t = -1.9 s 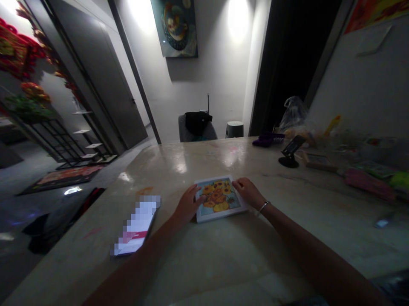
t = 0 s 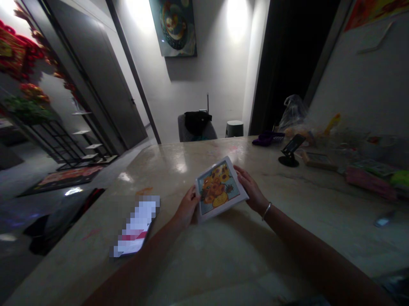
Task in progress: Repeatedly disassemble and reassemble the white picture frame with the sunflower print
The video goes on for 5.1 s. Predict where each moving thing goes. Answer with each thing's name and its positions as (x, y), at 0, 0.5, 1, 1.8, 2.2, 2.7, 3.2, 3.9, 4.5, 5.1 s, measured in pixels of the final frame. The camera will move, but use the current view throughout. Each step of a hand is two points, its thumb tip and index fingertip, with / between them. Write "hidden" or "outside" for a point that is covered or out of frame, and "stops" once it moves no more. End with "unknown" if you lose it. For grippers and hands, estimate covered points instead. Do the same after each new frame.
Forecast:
white picture frame: (220, 190) (218, 191) (206, 194) (213, 198) stops
brown backing board with stand: hidden hidden (206, 194) (213, 195) (215, 198) stops
left hand: (204, 195)/(202, 185) (217, 204)/(221, 202) (194, 187)/(203, 189) (195, 190)/(196, 183) (196, 196)/(198, 187) (196, 196)/(197, 188) (196, 196)/(197, 189) (191, 190)/(185, 171) (194, 193)/(193, 177) (191, 187)/(186, 184)
right hand: (237, 175)/(233, 167) (226, 189)/(220, 187) (234, 178)/(234, 182) (232, 188)/(229, 176) (232, 191)/(228, 182) (232, 190)/(228, 184) (232, 190)/(228, 184) (237, 184)/(236, 164) (233, 188)/(232, 172) (235, 181)/(237, 182)

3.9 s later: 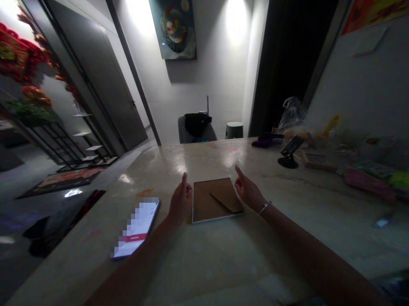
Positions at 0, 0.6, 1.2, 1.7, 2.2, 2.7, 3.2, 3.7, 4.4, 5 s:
white picture frame: (216, 201) (216, 201) (216, 201) (216, 201) (216, 201) (216, 201) (216, 201) (215, 200) (212, 196) (215, 181)
left hand: (191, 192)/(185, 173) (194, 194)/(193, 179) (191, 189)/(186, 186) (188, 188)/(177, 176) (189, 188)/(184, 181) (199, 195)/(197, 197) (198, 195)/(197, 196) (198, 197)/(198, 196) (192, 190)/(192, 185) (198, 193)/(199, 184)
right hand: (237, 186)/(236, 166) (233, 189)/(231, 174) (235, 183)/(237, 184) (236, 181)/(240, 170) (236, 181)/(238, 173) (222, 206)/(223, 193) (221, 210)/(221, 192) (224, 205)/(222, 190) (224, 196)/(223, 186) (224, 191)/(220, 186)

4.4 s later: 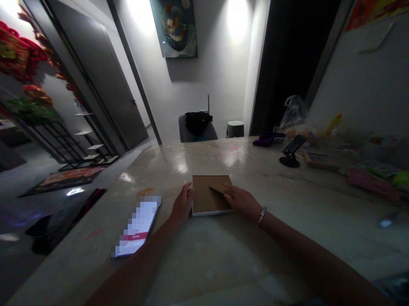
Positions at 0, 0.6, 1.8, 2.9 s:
white picture frame: (213, 196) (217, 180) (218, 188) (215, 203)
sunflower print: hidden hidden (217, 187) (215, 203)
left hand: (193, 189)/(193, 184) (199, 192)/(200, 183) (197, 196)/(194, 183) (197, 191)/(197, 188)
right hand: (225, 195)/(224, 185) (226, 190)/(221, 185) (221, 212)/(216, 211) (234, 183)/(235, 191)

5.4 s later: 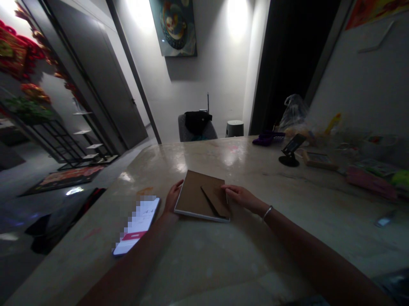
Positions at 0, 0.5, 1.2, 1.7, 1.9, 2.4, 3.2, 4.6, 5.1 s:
white picture frame: (203, 198) (210, 201) (212, 202) (213, 200) (212, 202) (212, 209) (219, 193) (214, 205) (215, 207)
brown backing board with stand: (203, 196) (210, 199) (212, 200) (212, 197) (212, 200) (212, 208) (219, 191) (213, 201) (214, 203)
right hand: (226, 190)/(220, 189) (221, 206)/(218, 193) (219, 213)/(215, 194) (223, 203)/(217, 193) (225, 204)/(218, 196) (220, 212)/(216, 196) (225, 196)/(225, 187) (223, 203)/(220, 193) (222, 204)/(219, 194)

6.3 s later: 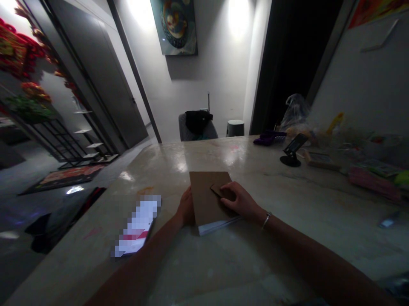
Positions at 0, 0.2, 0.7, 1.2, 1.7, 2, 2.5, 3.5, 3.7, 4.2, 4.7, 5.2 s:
white picture frame: (218, 209) (219, 210) (219, 205) (215, 202) (215, 202) (216, 202) (216, 202) (216, 202) (216, 201) (218, 197) stops
brown backing board with stand: (213, 197) (225, 177) (240, 175) (250, 173) stops
sunflower print: hidden (218, 211) (219, 204) (215, 201) (214, 201) (214, 201) (214, 200) (210, 201) (211, 201) (210, 196) (220, 174) (212, 185)
right hand: (223, 200)/(221, 190) (232, 184)/(232, 177) unknown

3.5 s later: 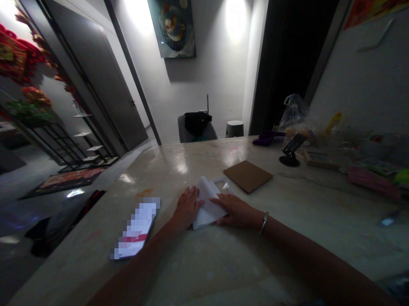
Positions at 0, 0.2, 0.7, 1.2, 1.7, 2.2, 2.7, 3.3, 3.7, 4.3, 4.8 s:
sunflower print: (209, 202) (209, 202) (209, 198) (219, 175) (211, 186) (217, 192) (216, 196) stops
left hand: (201, 200)/(199, 190) (201, 198)/(198, 189) (199, 195)/(198, 187) (197, 193)/(193, 181) (199, 200)/(208, 194) (196, 197)/(203, 192) (194, 196)/(198, 192) (192, 194)/(196, 191) (197, 197)/(195, 191) stops
right hand: (218, 227)/(211, 201) (217, 221)/(211, 198) (222, 204)/(216, 194) (235, 182)/(235, 181) (224, 190)/(223, 189) (235, 188)/(234, 182) (233, 192)/(231, 183) (233, 195)/(232, 189) (232, 195)/(231, 192) (260, 177)/(266, 172) (257, 171)/(258, 169)

